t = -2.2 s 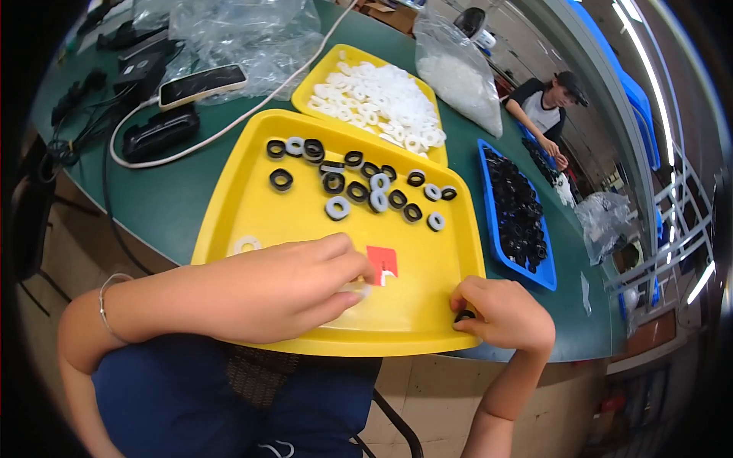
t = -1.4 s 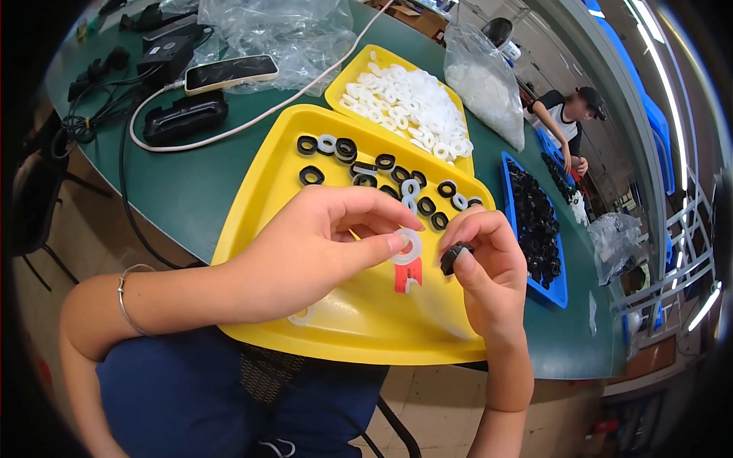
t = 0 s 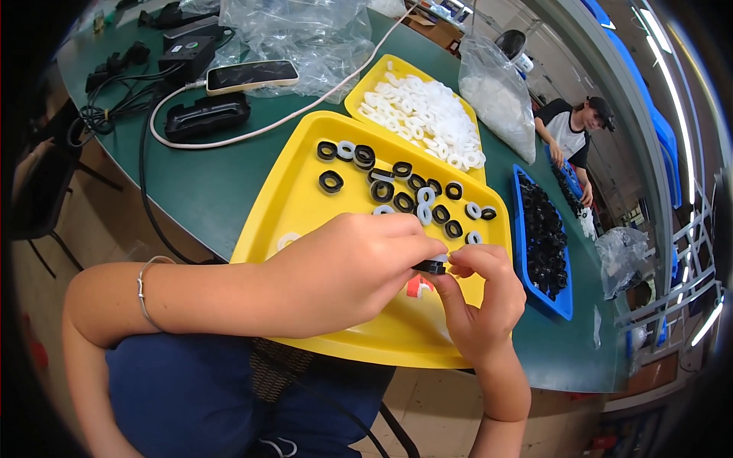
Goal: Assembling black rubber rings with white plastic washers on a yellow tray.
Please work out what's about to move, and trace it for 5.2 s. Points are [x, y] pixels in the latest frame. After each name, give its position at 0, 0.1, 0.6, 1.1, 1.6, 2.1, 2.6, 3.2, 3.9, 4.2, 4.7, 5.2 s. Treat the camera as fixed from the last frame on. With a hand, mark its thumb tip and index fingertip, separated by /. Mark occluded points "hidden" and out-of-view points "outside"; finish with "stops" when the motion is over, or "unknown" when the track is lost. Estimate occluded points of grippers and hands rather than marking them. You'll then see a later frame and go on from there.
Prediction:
black rubber ring: [429, 267] [427, 268] [430, 271] [440, 263] [440, 280] [425, 278] [471, 223] hidden hidden hidden hidden hidden
white plastic washer: [438, 259] [435, 260] [436, 265] [445, 256] [445, 275] [431, 274] [474, 218] hidden hidden hidden hidden hidden
left hand: [408, 275]/[440, 251] [403, 276]/[437, 253] [410, 283]/[429, 262] [419, 268]/[434, 247] [418, 285]/[449, 270] [405, 277]/[427, 265] [401, 248]/[415, 211] [322, 246]/[330, 183] [330, 256]/[329, 196] [329, 256]/[330, 197] [328, 260]/[332, 198] [322, 261]/[329, 201]
right hand: [429, 269]/[456, 258] [427, 271]/[453, 254] [430, 274]/[449, 269] [440, 267]/[454, 257] [435, 286]/[452, 273] [427, 284]/[438, 272] [469, 233]/[473, 216] [548, 249]/[556, 250] [519, 245]/[523, 240] [518, 242]/[522, 242] [521, 241]/[529, 239] [542, 240]/[548, 238]

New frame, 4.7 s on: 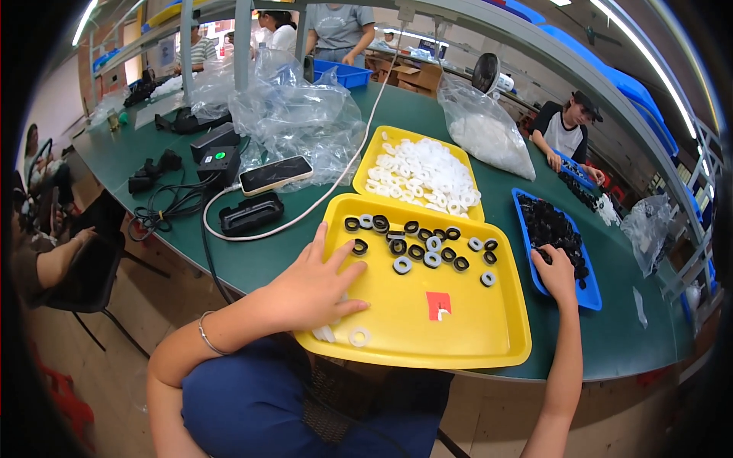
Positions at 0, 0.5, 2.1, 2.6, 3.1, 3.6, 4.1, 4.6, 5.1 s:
handful of black rubber rings: [547, 254] [560, 249] [459, 337] [468, 337] stops
handful of white plastic washers: hidden hidden hidden hidden hidden hidden hidden [437, 153] [423, 236]
left hand: [364, 307]/[359, 261] [360, 309]/[357, 264] [349, 309]/[355, 266] [356, 306]/[356, 265] [416, 277]/[411, 274] [451, 212]/[447, 169] [459, 204]/[450, 175] [443, 163]/[439, 152] [421, 260]/[419, 239]
right hand: [532, 255]/[541, 250] [551, 247]/[557, 243] [462, 351]/[443, 309] [508, 286]/[473, 289] [488, 273]/[485, 266] [506, 263]/[506, 260] [506, 262]/[505, 260] [511, 262]/[509, 264] [513, 263]/[511, 262]

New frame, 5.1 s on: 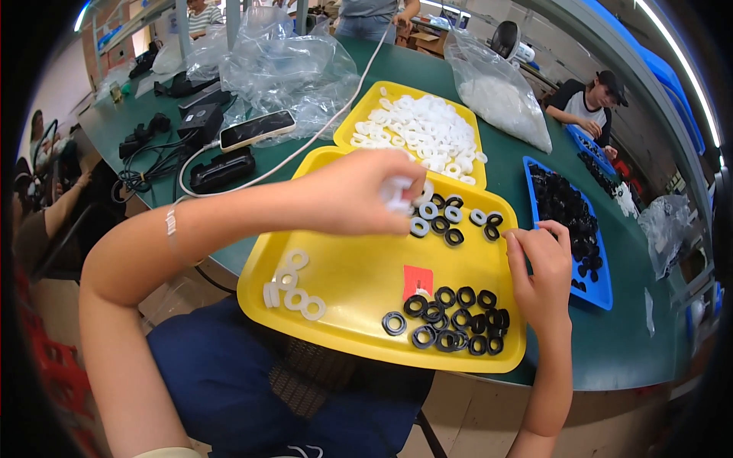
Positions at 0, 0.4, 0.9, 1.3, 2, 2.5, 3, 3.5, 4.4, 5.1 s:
handful of white plastic washers: [397, 195] [328, 292] [320, 301] stops
black rubber ring: hidden hidden hidden [414, 275] [392, 315] [418, 269] [442, 258] [439, 255] [442, 256] [465, 230]
white plastic washer: hidden hidden hidden hidden [363, 267] [367, 272] [395, 243] [410, 242] [438, 247] [462, 221]
left hand: [396, 225]/[395, 199] [323, 315]/[334, 293] [340, 295]/[343, 285] [354, 252]/[360, 236] [353, 265]/[350, 258] [369, 280]/[367, 263] [391, 255]/[390, 240] [401, 260]/[419, 227] [427, 276]/[430, 245] [386, 250]/[382, 222]
right hand: [515, 240]/[514, 239] [505, 243]/[505, 241] [421, 320]/[420, 295] [417, 283]/[420, 276] [398, 312]/[393, 308] [421, 265]/[403, 256] [444, 255]/[442, 235] [443, 252]/[441, 228] [436, 256]/[448, 233] [469, 223]/[472, 214]

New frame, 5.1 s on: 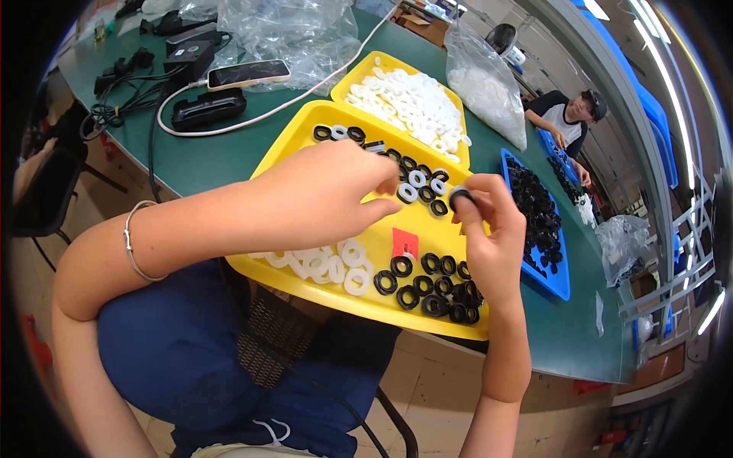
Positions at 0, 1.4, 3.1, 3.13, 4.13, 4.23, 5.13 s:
black rubber ring: [431, 263] [442, 199] [444, 203] [445, 204] [433, 217] [433, 227] [468, 177]
white plastic washer: hidden [428, 196] [430, 196] [431, 197] [435, 209] [436, 219] hidden
left hand: [386, 208]/[383, 182] [417, 204]/[428, 183] [426, 195]/[434, 175] [427, 197]/[437, 177] [420, 217]/[421, 202] [418, 221]/[422, 209] [397, 189]/[390, 180]
right hand: [466, 195]/[470, 187] [442, 216]/[455, 210] [430, 221]/[451, 185] [430, 221]/[452, 186] [428, 233]/[445, 212] [430, 237]/[443, 221] [468, 191]/[472, 170]

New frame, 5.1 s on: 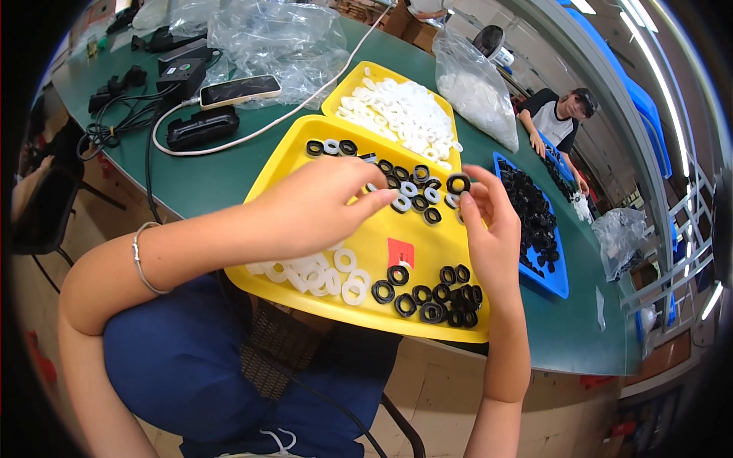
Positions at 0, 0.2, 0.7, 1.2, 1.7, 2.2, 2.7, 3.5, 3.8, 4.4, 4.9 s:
black rubber ring: [397, 275] [397, 275] [398, 276] [400, 257] [433, 229] [411, 244] [417, 234] [419, 228] [420, 233] [409, 239] hidden
white plastic washer: [333, 242] [333, 242] [336, 244] [379, 216] [392, 210] [396, 233] [409, 227] [421, 218] [425, 227] [414, 233] hidden
left hand: [389, 201]/[382, 192] [347, 212]/[339, 199] [337, 252]/[334, 232] [377, 217]/[388, 209] [394, 208]/[393, 217] [417, 213]/[411, 216] [410, 218]/[416, 219] [408, 237]/[415, 216] [407, 242]/[421, 216] [402, 252]/[411, 224] [348, 281]/[348, 258]
right hand: [459, 198]/[462, 177] [459, 196]/[458, 179] [398, 283]/[403, 263] [403, 267]/[399, 247] [432, 230]/[443, 219] [416, 244]/[425, 230] [428, 232]/[430, 217] [430, 231]/[437, 210] [425, 237]/[440, 223] [417, 245]/[429, 234] [476, 184]/[478, 172]

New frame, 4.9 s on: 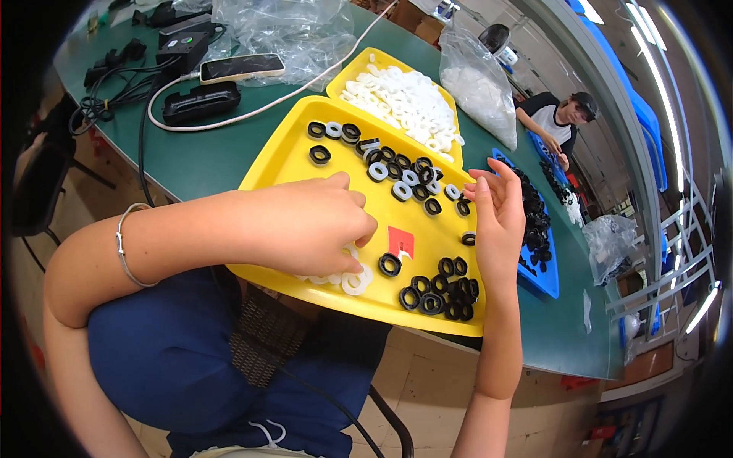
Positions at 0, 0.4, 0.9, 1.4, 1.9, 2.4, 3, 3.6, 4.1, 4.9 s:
black rubber ring: [389, 264] [390, 263] [438, 207] [433, 214] [442, 213] [449, 207] [448, 228] [443, 183] hidden hidden
white plastic washer: hidden [349, 260] [399, 197] [407, 206] [428, 208] [448, 200] [449, 222] [448, 179] hidden hidden
white plastic washer: hidden [361, 280] [361, 280] [361, 280] [361, 280] [361, 280] [361, 281] [362, 282] [388, 237] [379, 201]
left hand: [347, 268]/[347, 244] [346, 260]/[346, 241] [409, 195]/[404, 185] [423, 190]/[411, 205] [423, 226]/[440, 210] [436, 222]/[445, 201] [426, 235]/[441, 218] [366, 269]/[363, 249] [385, 247]/[378, 229] [374, 199]/[371, 190]
right hand: [481, 178]/[482, 166] [392, 266]/[394, 246] [428, 222]/[436, 189] [420, 232]/[441, 192] [431, 226]/[444, 199] [444, 225]/[463, 193] [452, 227]/[465, 213] [462, 186]/[464, 173] [419, 285]/[423, 263] [415, 287]/[416, 266]

